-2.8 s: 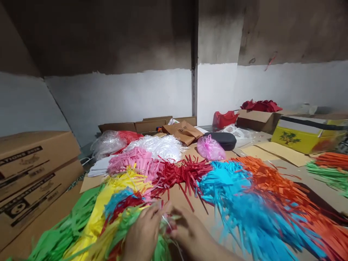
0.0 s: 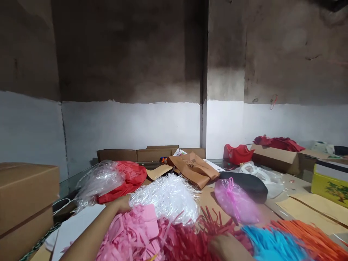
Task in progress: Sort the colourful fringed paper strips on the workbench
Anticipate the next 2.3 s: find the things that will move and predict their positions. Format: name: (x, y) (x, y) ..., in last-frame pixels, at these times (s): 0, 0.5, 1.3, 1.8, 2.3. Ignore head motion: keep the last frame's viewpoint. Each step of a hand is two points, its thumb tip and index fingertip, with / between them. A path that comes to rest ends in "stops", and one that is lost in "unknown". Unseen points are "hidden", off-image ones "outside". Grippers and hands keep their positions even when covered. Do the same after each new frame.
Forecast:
large bunch of pink fringed paper: (129, 233) (129, 233) (136, 224) (123, 232) (102, 220)
small pink fringed paper piece: hidden hidden hidden (144, 205) (144, 189)

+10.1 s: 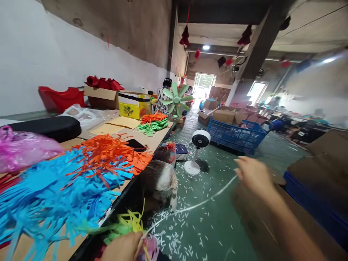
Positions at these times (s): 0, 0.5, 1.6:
multicoloured fringed paper bundle: hidden (169, 217) (145, 201)
right hand: (231, 169)/(230, 168) (184, 202)/(182, 204) (153, 213)/(159, 219)

